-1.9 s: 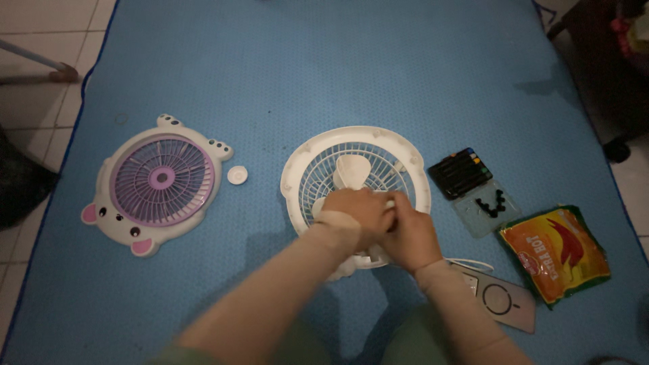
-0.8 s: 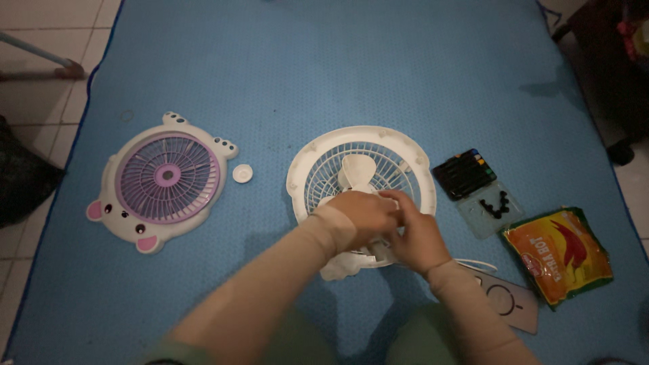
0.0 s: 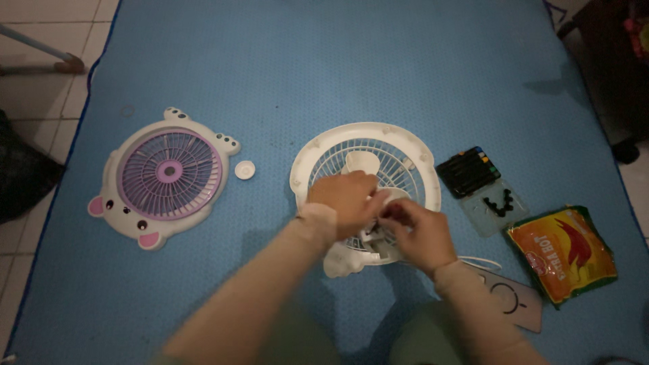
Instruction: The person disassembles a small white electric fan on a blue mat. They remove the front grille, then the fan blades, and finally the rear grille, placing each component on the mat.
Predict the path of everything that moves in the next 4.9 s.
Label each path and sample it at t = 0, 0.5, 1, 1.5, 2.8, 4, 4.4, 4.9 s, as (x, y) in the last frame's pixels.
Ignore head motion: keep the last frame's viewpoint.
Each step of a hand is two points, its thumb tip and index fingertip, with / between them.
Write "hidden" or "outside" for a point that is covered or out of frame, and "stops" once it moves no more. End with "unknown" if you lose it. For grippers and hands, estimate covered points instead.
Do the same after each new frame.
small black screwdriver with red cap: (381, 222) (374, 223) (373, 228) (391, 233) hidden hidden hidden hidden
left hand: (388, 193)/(370, 198) (373, 220)/(368, 209) (369, 225)/(372, 216) (377, 237)/(384, 227) (379, 223)/(375, 218) (374, 230)/(371, 230) (384, 223)/(379, 219) (378, 246)/(380, 243)
right hand: (384, 222)/(386, 211) (374, 230)/(371, 222) (375, 236)/(375, 224) (383, 234)/(375, 222) (369, 226)/(394, 180) (383, 236)/(386, 220) (370, 239)/(379, 204) (376, 242)/(375, 206)

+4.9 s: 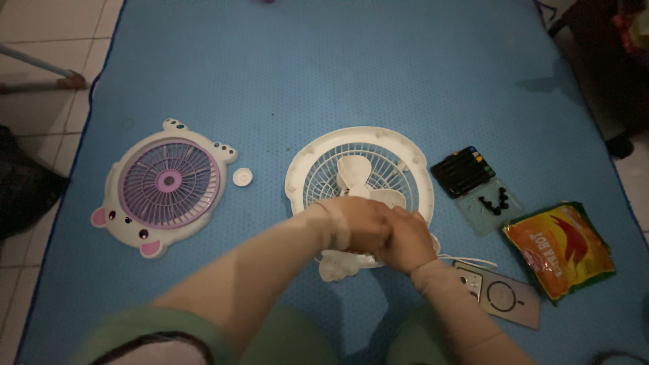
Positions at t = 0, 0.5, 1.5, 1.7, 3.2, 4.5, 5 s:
small black screwdriver with red cap: hidden (385, 226) (383, 233) (383, 234) hidden (394, 213) (386, 219)
left hand: (371, 248)/(374, 244) (370, 240)/(367, 228) (371, 247)/(371, 243) (372, 255)/(374, 243) (371, 243)/(366, 239) (380, 237)/(381, 235) (375, 224)/(374, 223)
right hand: (371, 244)/(368, 209) (372, 237)/(382, 200) (368, 246)/(366, 198) (368, 242)/(365, 199) (370, 233)/(368, 194) (389, 222)/(389, 204) (371, 232)/(382, 200)

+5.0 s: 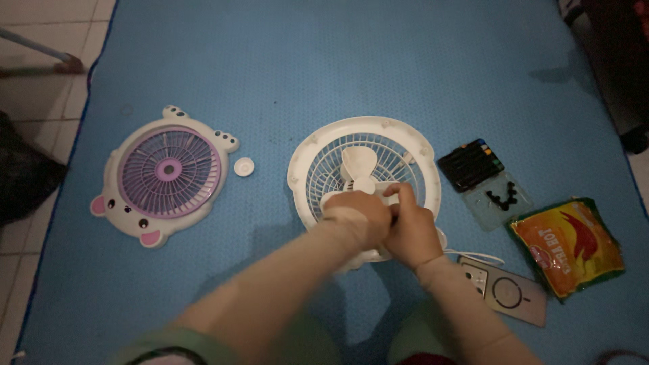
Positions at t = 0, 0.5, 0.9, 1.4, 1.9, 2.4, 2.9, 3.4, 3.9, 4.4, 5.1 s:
small black screwdriver with red cap: (392, 213) (394, 223) (393, 214) (390, 224) (388, 223) (386, 213) (392, 216) (383, 222) (386, 209) (378, 191) (366, 194)
left hand: (381, 217)/(380, 217) (381, 239)/(384, 228) (377, 223)/(377, 221) (376, 233)/(393, 216) (373, 219)/(367, 212) (382, 224)/(397, 214) (382, 222)/(382, 219) (368, 178)/(360, 192) (349, 203)/(349, 189) (338, 202)/(339, 194) (329, 201)/(335, 196)
right hand: (377, 225)/(389, 194) (373, 241)/(374, 188) (377, 224)/(380, 208) (377, 234)/(374, 224) (374, 238)/(378, 197) (373, 227)/(375, 196) (368, 240)/(376, 194) (374, 234)/(380, 196) (393, 221)/(389, 207) (379, 192)/(383, 181) (368, 199)/(370, 184)

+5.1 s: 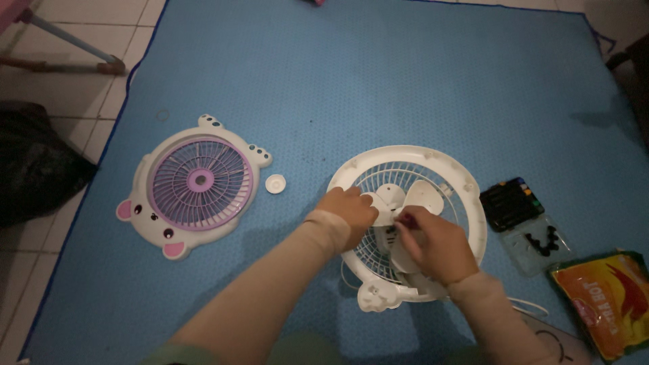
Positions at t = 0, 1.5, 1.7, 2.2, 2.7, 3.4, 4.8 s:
small black screwdriver with red cap: (398, 222) (395, 223) (404, 222) (411, 220) (418, 217) hidden (404, 215)
left hand: (358, 225)/(364, 220) (380, 252)/(379, 247) (390, 222)/(408, 203) (401, 231)/(412, 233) (394, 237)/(388, 231) (399, 217)/(395, 216) (387, 218)/(381, 213)
right hand: (400, 228)/(402, 213) (399, 229)/(399, 219) (404, 224)/(398, 213) (404, 226)/(394, 213) (426, 225)/(423, 210) (391, 227)/(406, 194) (388, 241)/(395, 201)

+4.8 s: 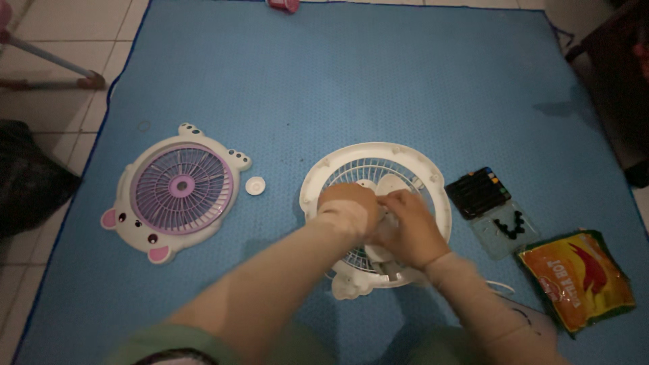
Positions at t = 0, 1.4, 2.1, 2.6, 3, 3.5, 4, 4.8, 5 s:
left hand: (368, 214)/(363, 210) (378, 205)/(363, 205) (378, 222)/(379, 210) (362, 224)/(394, 218) (377, 218)/(388, 213) (368, 214)/(387, 209) (389, 217)/(370, 214) (390, 214)/(376, 213) (377, 222)/(385, 207)
right hand: (368, 235)/(374, 197) (372, 215)/(386, 188) (371, 226)/(378, 212) (374, 224)/(370, 223) (370, 220)/(381, 192) (379, 218)/(379, 189) (381, 217)/(375, 210) (377, 219)/(377, 207) (374, 220)/(373, 210)

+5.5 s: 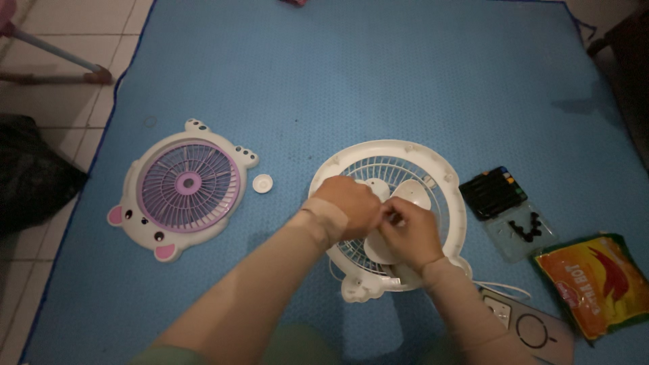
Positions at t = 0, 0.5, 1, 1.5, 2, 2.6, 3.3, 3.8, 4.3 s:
small black screwdriver with red cap: (390, 217) (448, 187) (414, 206) (410, 208) (403, 212) (414, 218) (422, 202) (422, 209) hidden
left hand: (383, 211)/(362, 218) (405, 220)/(408, 195) (398, 236)/(385, 194) (368, 223)/(395, 200) (374, 221)/(409, 196) (402, 222)/(406, 219) (412, 217)/(414, 212) (422, 215)/(430, 206) (405, 216)/(406, 214)
right hand: (375, 219)/(376, 218) (450, 189)/(452, 180) (413, 215)/(410, 206) (411, 211)/(411, 203) (410, 214)/(399, 207) (406, 221)/(401, 211) (401, 210)/(416, 188) (405, 216)/(414, 182) (404, 215)/(399, 199)

